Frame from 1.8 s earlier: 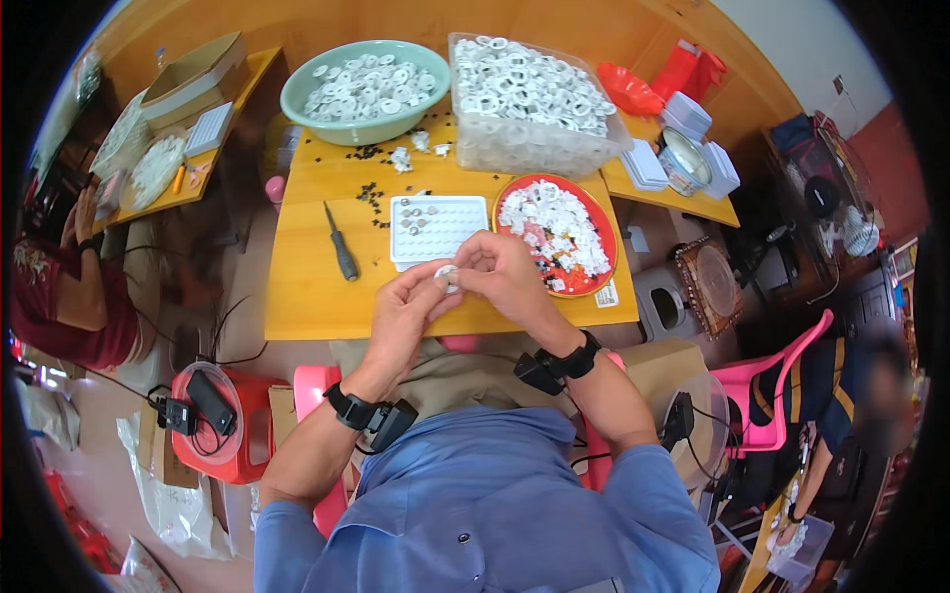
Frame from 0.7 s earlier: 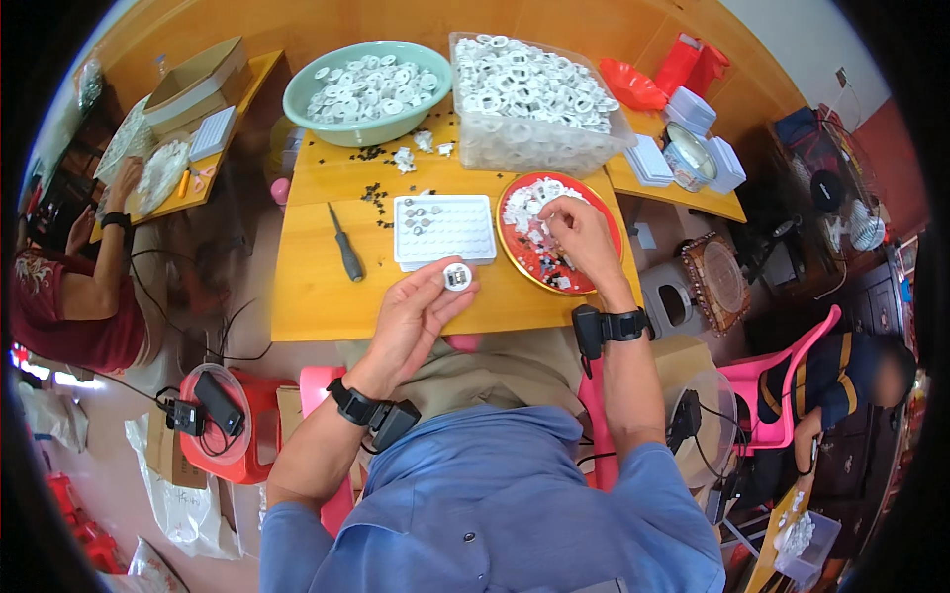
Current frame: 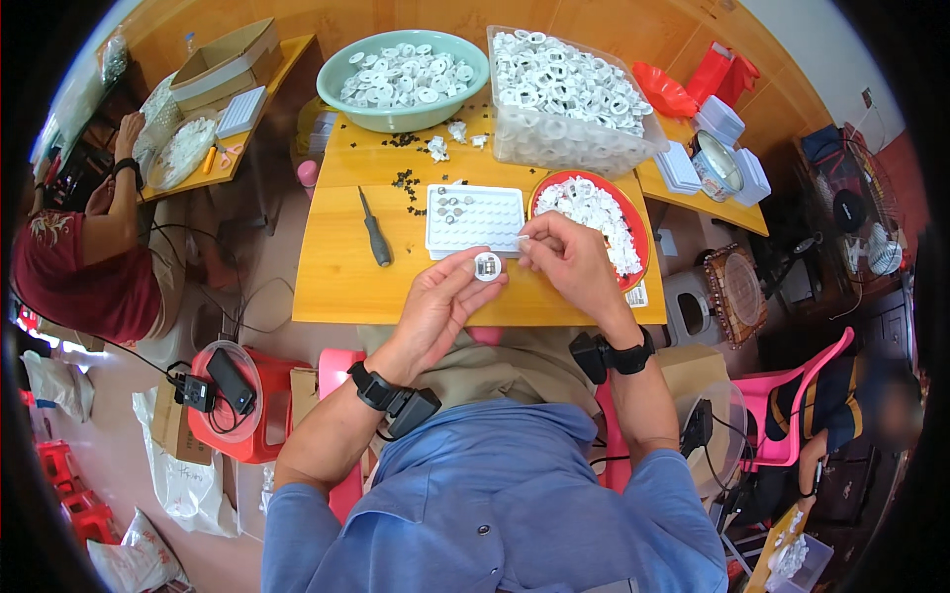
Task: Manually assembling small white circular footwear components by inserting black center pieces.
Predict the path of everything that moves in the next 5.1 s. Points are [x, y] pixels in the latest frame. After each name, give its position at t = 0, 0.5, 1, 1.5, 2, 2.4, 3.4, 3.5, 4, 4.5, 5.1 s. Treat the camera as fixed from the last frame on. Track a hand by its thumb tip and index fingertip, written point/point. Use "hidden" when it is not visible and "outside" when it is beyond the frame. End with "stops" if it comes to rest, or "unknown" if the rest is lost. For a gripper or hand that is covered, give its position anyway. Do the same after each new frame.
small white plastic cover: [524, 240] [510, 263] [491, 269] hidden hidden hidden hidden hidden hidden hidden hidden
right hand: [530, 243]/[526, 239] [516, 263]/[513, 252] [499, 269]/[497, 260] [502, 270]/[499, 262] [502, 271]/[499, 263] [501, 272]/[498, 261] [502, 268]/[500, 260] [502, 269]/[502, 258] [503, 275]/[503, 258] [503, 277]/[507, 259] [494, 276]/[501, 261]

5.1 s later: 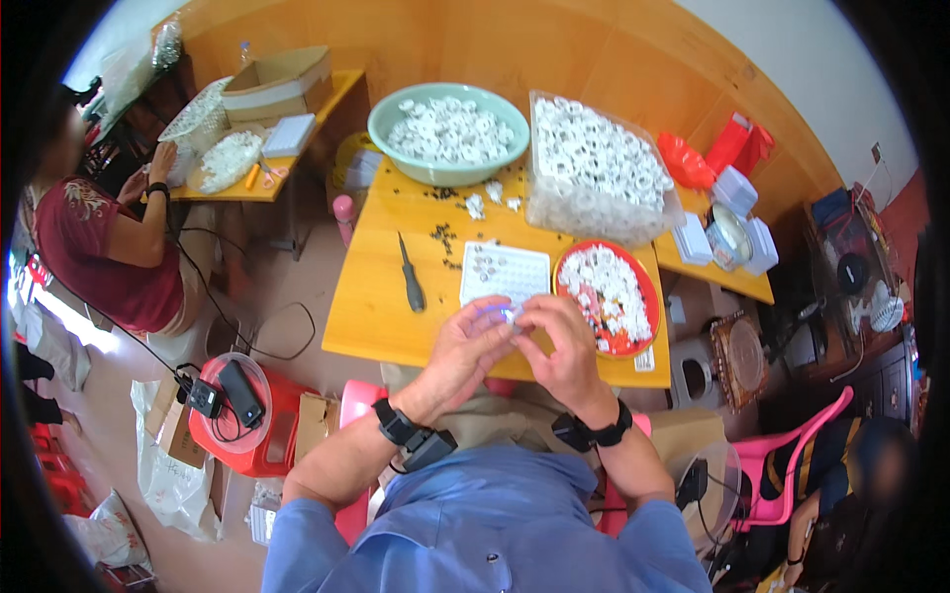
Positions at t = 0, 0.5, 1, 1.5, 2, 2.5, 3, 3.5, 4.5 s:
white round plastic housing: hidden hidden hidden hidden hidden [512, 220] [511, 310] [509, 308] [451, 268]
left hand: [505, 327]/[505, 300] [503, 321]/[509, 296] [507, 323]/[518, 312] [550, 368]/[558, 325] [552, 372]/[562, 335] [545, 362]/[558, 339] [489, 303]/[511, 289] [496, 312]/[508, 290] [445, 277]/[454, 256]
right hand: [520, 334]/[529, 321] [530, 319]/[527, 300] [506, 166]/[495, 152] [501, 208]/[490, 196] [508, 219]/[497, 210] [523, 214]/[516, 206] [532, 334]/[526, 323] [530, 340]/[524, 330] [528, 285]/[523, 267]

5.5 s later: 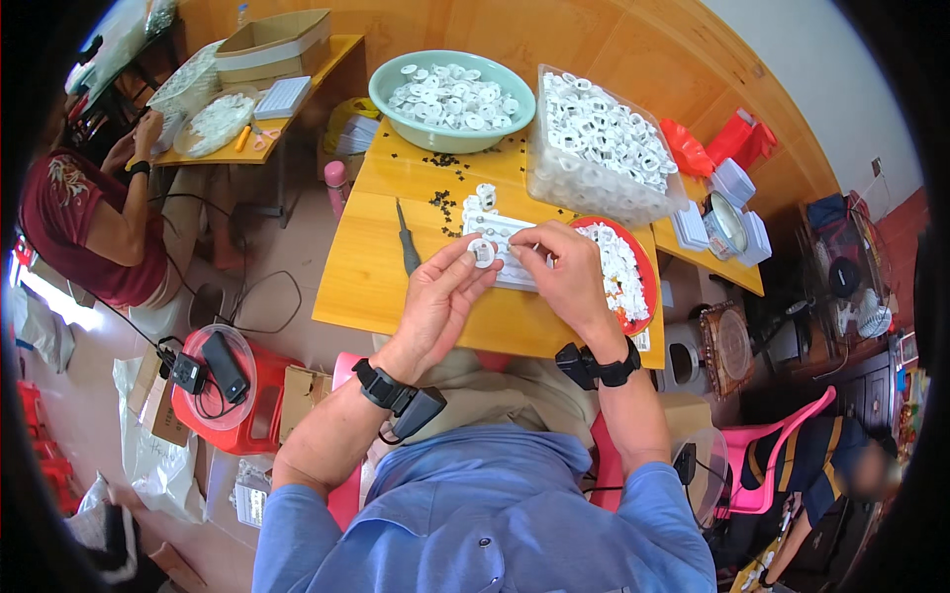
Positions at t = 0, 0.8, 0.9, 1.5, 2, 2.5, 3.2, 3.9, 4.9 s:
white round plastic housing: [481, 252] [490, 260] [482, 253] [449, 235] [465, 244] [470, 248] [486, 263] [489, 269] [489, 272]
left hand: [469, 255]/[482, 238] [479, 262]/[490, 242] [470, 256]/[481, 236] [439, 239]/[444, 222] [454, 246]/[463, 230] [458, 250]/[468, 234] [472, 262]/[486, 246] [482, 272]/[494, 255] [479, 275]/[489, 260]
right hand: [520, 252]/[518, 247] [506, 261]/[504, 259] [507, 258]/[502, 255] [504, 252]/[497, 249] [507, 255]/[506, 253] [498, 261]/[500, 254] [511, 271]/[514, 266] [508, 277]/[509, 273] [506, 275]/[506, 272]

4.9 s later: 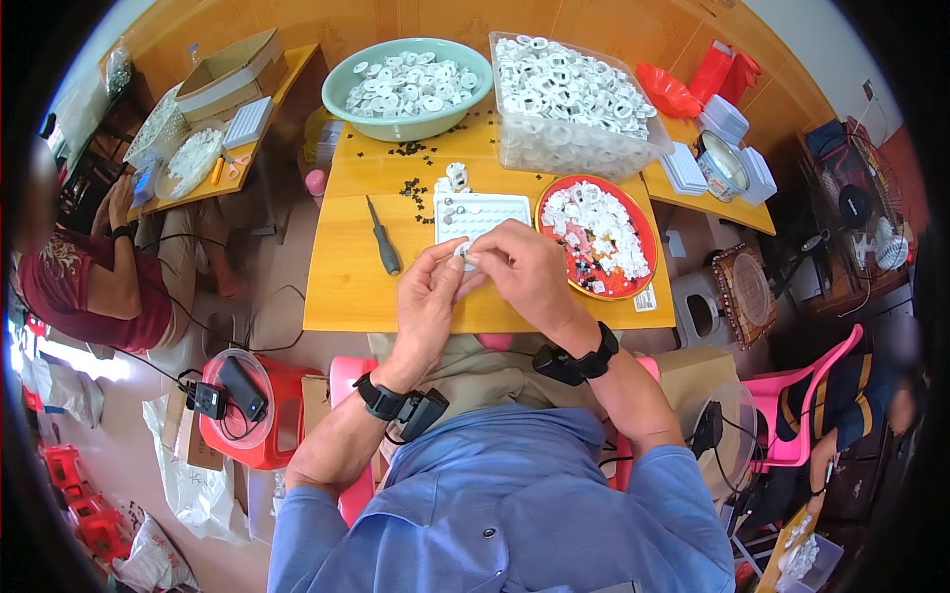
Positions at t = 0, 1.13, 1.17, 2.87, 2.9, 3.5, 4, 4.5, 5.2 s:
white round plastic housing: [465, 254] [469, 253] [469, 253] [465, 268] [464, 268] [466, 269] [462, 264] [477, 274] [504, 321]
small white plastic cover: hidden hidden hidden hidden hidden hidden [582, 217] [607, 225] [640, 237]
left hand: [456, 258]/[465, 241] [462, 255]/[469, 239] [462, 255]/[470, 239] [471, 267]/[470, 257] [471, 268]/[470, 257] [470, 265]/[475, 258] [464, 259]/[469, 251] [466, 267]/[480, 262] [501, 313]/[510, 309]
right hand: [481, 253]/[480, 251] [485, 251]/[484, 245] [485, 251]/[484, 244] [595, 186]/[591, 185] [598, 185]/[594, 184] [584, 238]/[582, 230] [585, 229]/[582, 224] [600, 223]/[590, 222] [650, 235]/[646, 230]

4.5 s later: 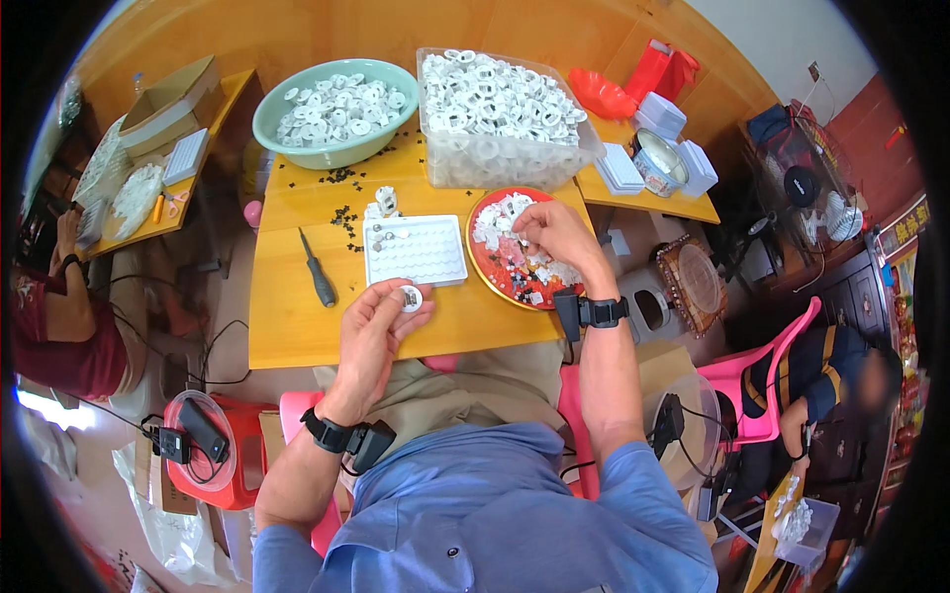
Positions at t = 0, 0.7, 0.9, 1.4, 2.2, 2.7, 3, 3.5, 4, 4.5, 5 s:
white round plastic housing: [410, 298] [442, 341] [447, 350] [446, 350] [460, 338] [461, 306] [459, 280] [469, 259] [463, 259] stops
small white plastic cover: [541, 233] [576, 241] [605, 221] [646, 160] hidden hidden hidden hidden hidden hidden hidden
small white plastic cover: hidden hidden hidden hidden [552, 270] [500, 264] [464, 274] hidden hidden hidden hidden
left hand: [398, 291]/[411, 285] [438, 334]/[448, 329] [439, 340]/[449, 335] [434, 340]/[449, 343] [443, 326]/[463, 327] [439, 296]/[460, 295] [437, 275]/[456, 270] [448, 255]/[464, 252] [456, 261]/[464, 252] [455, 260]/[457, 250] [451, 260]/[460, 243]
right hand: [533, 232]/[523, 232] [586, 238]/[581, 234] [610, 219]/[604, 218] [650, 167]/[647, 160] [564, 275]/[556, 265] [512, 258]/[510, 252] [474, 273]/[470, 264] [487, 256]/[484, 251] [476, 255]/[480, 246] stops

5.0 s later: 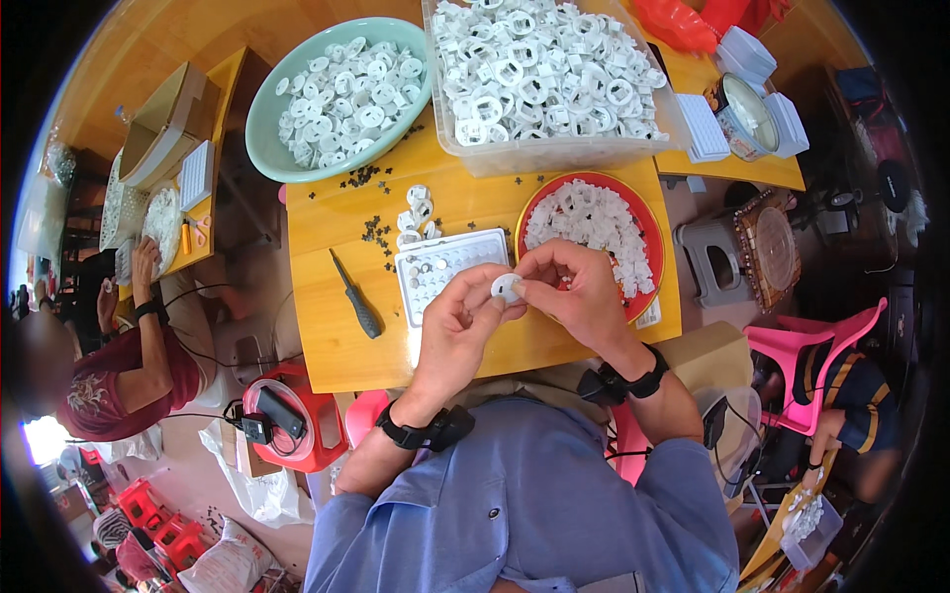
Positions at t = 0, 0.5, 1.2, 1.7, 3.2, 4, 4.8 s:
white round plastic housing: [508, 289] [502, 290] [487, 291] [460, 291] hidden hidden hidden
white round plastic housing: hidden hidden hidden hidden [451, 218] [460, 340] [430, 315]
left hand: [497, 296]/[507, 273] [493, 300]/[502, 275] [470, 297]/[482, 269] [457, 298]/[465, 272] [416, 333]/[433, 316] [441, 341]/[454, 319] [408, 324]/[426, 294]
right hand: [519, 285]/[522, 277] [517, 294]/[519, 281] [494, 289]/[495, 276] [476, 306]/[466, 293] [449, 202]/[445, 195] [467, 315]/[461, 305] [448, 293]/[445, 288]

